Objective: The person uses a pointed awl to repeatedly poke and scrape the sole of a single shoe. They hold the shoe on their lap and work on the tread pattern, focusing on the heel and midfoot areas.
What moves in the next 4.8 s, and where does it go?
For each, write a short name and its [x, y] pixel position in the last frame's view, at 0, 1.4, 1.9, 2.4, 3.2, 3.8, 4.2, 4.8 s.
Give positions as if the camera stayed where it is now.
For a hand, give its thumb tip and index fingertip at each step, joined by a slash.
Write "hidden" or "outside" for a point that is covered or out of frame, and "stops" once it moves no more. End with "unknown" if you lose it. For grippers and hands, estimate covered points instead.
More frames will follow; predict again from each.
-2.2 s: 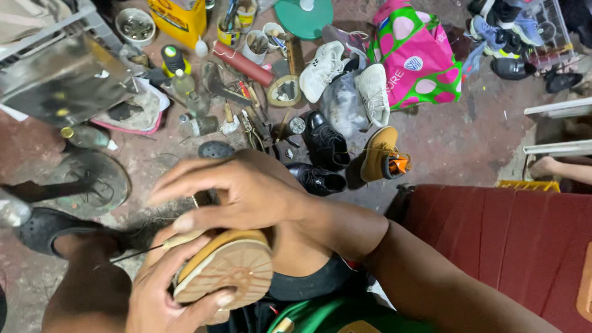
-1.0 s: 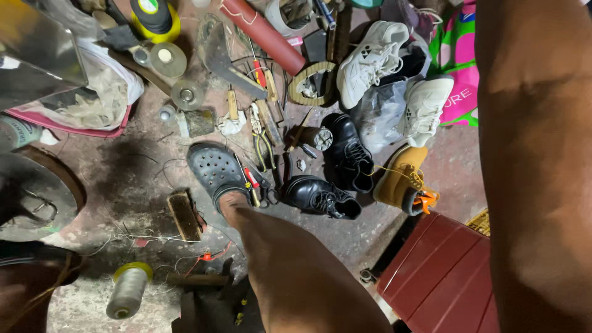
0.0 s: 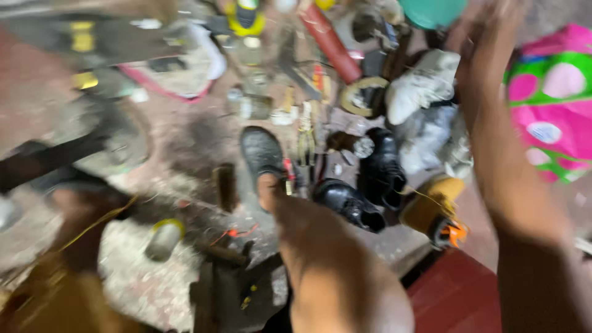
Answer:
tan work boot with brown treaded sole: [51, 301] outside outside outside outside outside outside outside
left hand: [146, 258]/[113, 224] outside outside outside outside outside outside outside

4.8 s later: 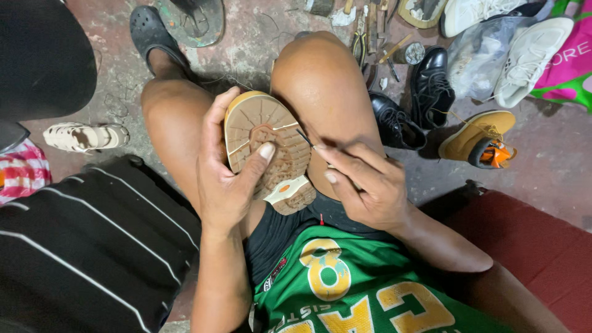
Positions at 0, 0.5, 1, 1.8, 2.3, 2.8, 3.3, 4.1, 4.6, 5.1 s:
tan work boot with brown treaded sole: [270, 153] [276, 173] [273, 172] [271, 173] [275, 173] [275, 172] [275, 173] [275, 165] [272, 160] [272, 158]
wooden-handled awl: [313, 145] [308, 147] [298, 147] [297, 147] [300, 151] [298, 152] [297, 151] [313, 154] [298, 147] [295, 139]
left hand: [270, 149]/[235, 94] [266, 150]/[238, 96] [264, 156]/[235, 104] [264, 161]/[232, 111] [267, 161]/[235, 115] [265, 160]/[234, 114] [265, 159]/[234, 113] [283, 168]/[240, 108] [272, 157]/[233, 104] [271, 152]/[237, 99]
right hand: [333, 168]/[324, 144] [330, 169]/[322, 147] [322, 173]/[310, 150] [323, 181]/[307, 153] [323, 185]/[309, 156] [328, 184]/[310, 155] [325, 184]/[308, 154] [333, 180]/[323, 160] [316, 179]/[310, 153] [314, 172]/[308, 142]

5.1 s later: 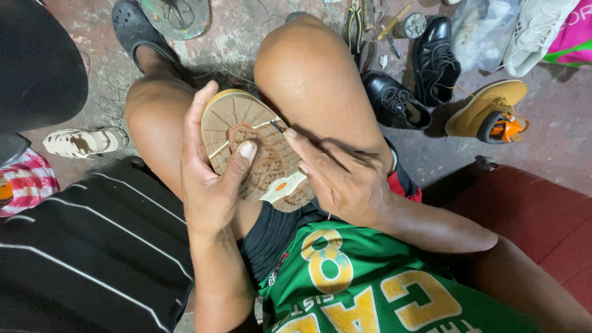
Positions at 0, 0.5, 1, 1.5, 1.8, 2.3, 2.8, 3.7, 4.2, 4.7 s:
wooden-handled awl: [281, 129] [278, 127] [275, 127] [276, 127] [274, 126] [273, 124] [271, 122] [272, 123] [269, 122] [266, 117]
left hand: [256, 145]/[214, 90] [267, 149]/[221, 87] [267, 150]/[221, 87] [271, 152]/[224, 88] [273, 154]/[223, 89] [271, 153]/[223, 89] [272, 153]/[224, 89] [273, 151]/[229, 97] stops
right hand: [305, 162]/[294, 131] [312, 158]/[293, 131] [309, 155]/[289, 127] [312, 157]/[286, 128] [311, 156]/[285, 127] [312, 156]/[284, 125] [311, 154]/[283, 123] [312, 151]/[285, 124] [308, 151]/[280, 123] [306, 147]/[276, 118]

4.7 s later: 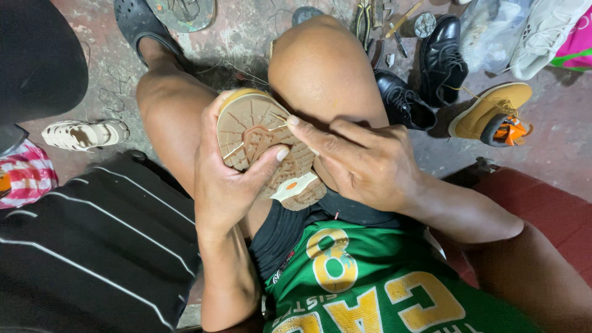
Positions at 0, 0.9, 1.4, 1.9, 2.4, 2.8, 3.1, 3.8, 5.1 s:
tan work boot with brown treaded sole: [267, 147] [271, 145] [283, 154] [276, 155] [277, 153] stops
wooden-handled awl: [283, 118] [282, 113] [314, 139] [301, 135] [306, 136] [301, 133] [299, 132] [294, 128] [289, 116]
left hand: [287, 151]/[242, 95] [289, 149]/[248, 91] [299, 167]/[269, 104] [296, 161]/[266, 110] [298, 162]/[266, 108] [298, 160]/[264, 106] [297, 159]/[262, 105] [297, 157]/[261, 105] [297, 148]/[262, 101]
right hand: [321, 151]/[295, 121] [325, 140]/[294, 115] [346, 162]/[328, 137] [332, 158]/[314, 135] [341, 163]/[318, 137] [338, 161]/[314, 132] [340, 160]/[312, 130] [337, 157]/[306, 128] [345, 127]/[300, 114]

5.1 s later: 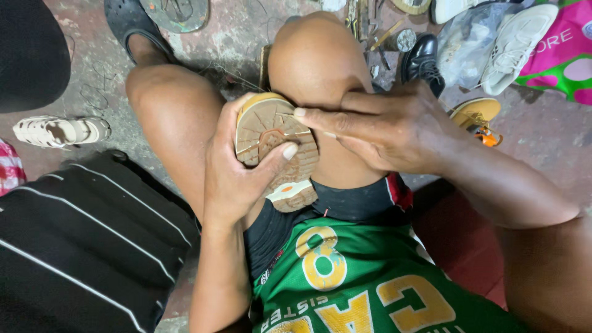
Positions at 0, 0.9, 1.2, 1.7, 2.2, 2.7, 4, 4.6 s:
tan work boot with brown treaded sole: [276, 148] [301, 152] [300, 149] [300, 150] [298, 149] [298, 148] [301, 151] [295, 142]
wooden-handled awl: [290, 114] [333, 134] [329, 128] [327, 127] [322, 124] [316, 122] [313, 123] [329, 116]
left hand: [295, 147]/[263, 100] [324, 164]/[298, 121] [324, 163]/[296, 122] [326, 162]/[292, 120] [323, 160]/[291, 117] [322, 159]/[290, 119] [325, 161]/[290, 118] [317, 165]/[285, 111]
right hand: [342, 127]/[302, 111] [363, 156]/[348, 133] [361, 154]/[344, 129] [364, 151]/[340, 129] [358, 147]/[335, 126] [365, 138]/[330, 123] [367, 128]/[332, 117] [372, 135]/[350, 117]

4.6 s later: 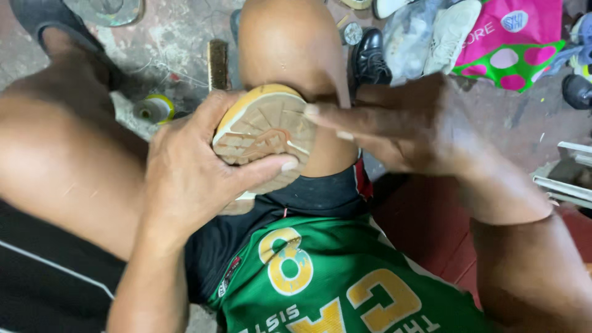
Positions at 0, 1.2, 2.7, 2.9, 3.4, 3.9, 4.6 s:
tan work boot with brown treaded sole: [265, 141] [281, 146] [280, 146] [280, 147] [282, 147] [284, 148] [285, 142]
wooden-handled awl: [300, 113] [318, 140] [313, 134] [313, 134] [311, 133] [383, 153] [345, 81]
left hand: [288, 165]/[253, 108] [293, 168]/[269, 118] [293, 169]/[265, 122] [293, 170]/[264, 120] [294, 171]/[267, 123] [295, 173]/[268, 119] [312, 144]/[272, 113]
right hand: [343, 132]/[321, 114] [340, 161]/[332, 141] [342, 152]/[326, 131] [343, 152]/[325, 132] [341, 150]/[323, 132] [375, 139]/[371, 97] [326, 95]/[341, 89]

